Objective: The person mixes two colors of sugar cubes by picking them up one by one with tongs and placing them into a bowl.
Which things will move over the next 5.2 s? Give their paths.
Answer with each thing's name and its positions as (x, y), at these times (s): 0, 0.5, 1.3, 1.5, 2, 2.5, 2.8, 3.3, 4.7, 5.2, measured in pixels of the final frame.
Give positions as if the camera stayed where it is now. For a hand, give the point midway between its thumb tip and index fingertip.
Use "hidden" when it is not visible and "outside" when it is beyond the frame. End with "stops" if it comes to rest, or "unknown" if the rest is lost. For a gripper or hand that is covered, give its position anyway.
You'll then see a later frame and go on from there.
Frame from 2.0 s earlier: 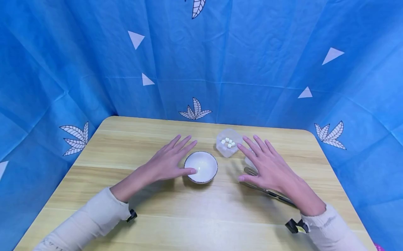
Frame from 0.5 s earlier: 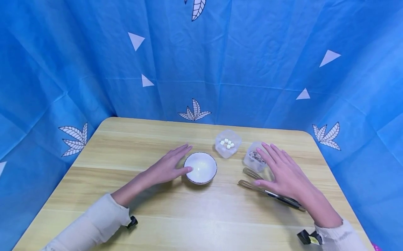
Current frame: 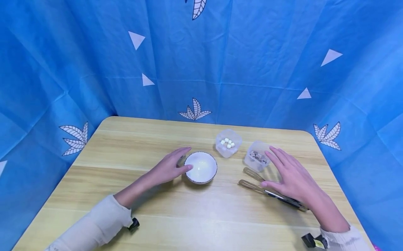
metal tongs: (275, 193) (275, 193) (275, 193) (275, 193) (275, 193) (275, 193) (275, 192) (275, 191) (278, 183) (284, 176)
right hand: (261, 168) (269, 172) (269, 179) (268, 181) (268, 186) (268, 189) (268, 190) (268, 192) (268, 183) (274, 175)

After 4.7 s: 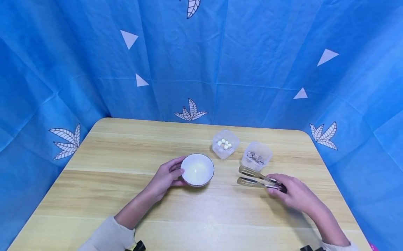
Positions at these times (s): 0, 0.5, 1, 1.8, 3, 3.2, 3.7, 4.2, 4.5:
metal tongs: (276, 185) (282, 178) (289, 167) (292, 161) (284, 149) (282, 148) (281, 147) (282, 149) (284, 151)
right hand: (265, 184) (271, 176) (277, 165) (279, 160) (272, 151) (270, 151) (268, 151) (269, 151) (271, 152)

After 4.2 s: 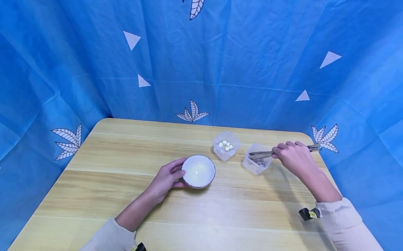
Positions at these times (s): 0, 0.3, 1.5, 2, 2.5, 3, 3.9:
metal tongs: (285, 151) (286, 153) (290, 157) (287, 156) (280, 154) (268, 154) (245, 162)
brown sugar cube: hidden hidden hidden hidden (240, 146) (229, 149) (208, 163)
right hand: (271, 153) (273, 154) (277, 157) (273, 155) (264, 153) (253, 154) (233, 164)

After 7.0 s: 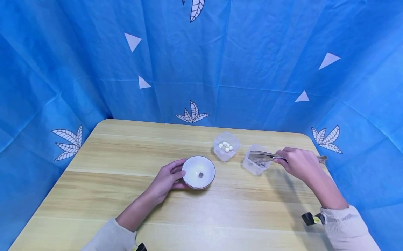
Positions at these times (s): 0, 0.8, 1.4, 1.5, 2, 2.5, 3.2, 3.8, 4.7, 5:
metal tongs: (287, 158) (283, 155) (285, 156) (286, 157) (289, 157) (290, 155) (269, 156) (250, 162) (244, 166) (246, 164)
brown sugar cube: hidden hidden hidden hidden hidden (251, 151) (229, 154) (212, 163) (202, 176) (202, 176)
right hand: (273, 159) (273, 162) (274, 162) (275, 162) (276, 160) (276, 155) (254, 155) (236, 163) (232, 168) (234, 166)

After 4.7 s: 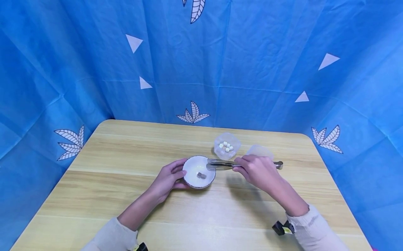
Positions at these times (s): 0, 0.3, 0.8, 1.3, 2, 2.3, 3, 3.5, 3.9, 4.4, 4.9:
metal tongs: (244, 165) (246, 164) (262, 156) (282, 155) (290, 157) (288, 158) (285, 156) (285, 157) (285, 157) (288, 159) (292, 157)
right hand: (232, 167) (234, 166) (249, 157) (267, 154) (277, 159) (277, 160) (275, 160) (274, 160) (274, 159) (277, 161) (278, 156)

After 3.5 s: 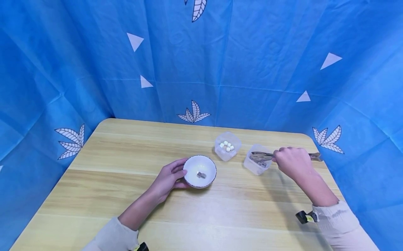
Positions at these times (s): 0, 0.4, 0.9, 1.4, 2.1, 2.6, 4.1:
metal tongs: (286, 157) (286, 157) (289, 159) (293, 157) (288, 155) (268, 157) (242, 167)
brown sugar cube: hidden hidden hidden (256, 150) (247, 144) (229, 148) (203, 173)
right hand: (275, 160) (275, 159) (278, 161) (280, 156) (272, 152) (254, 155) (230, 169)

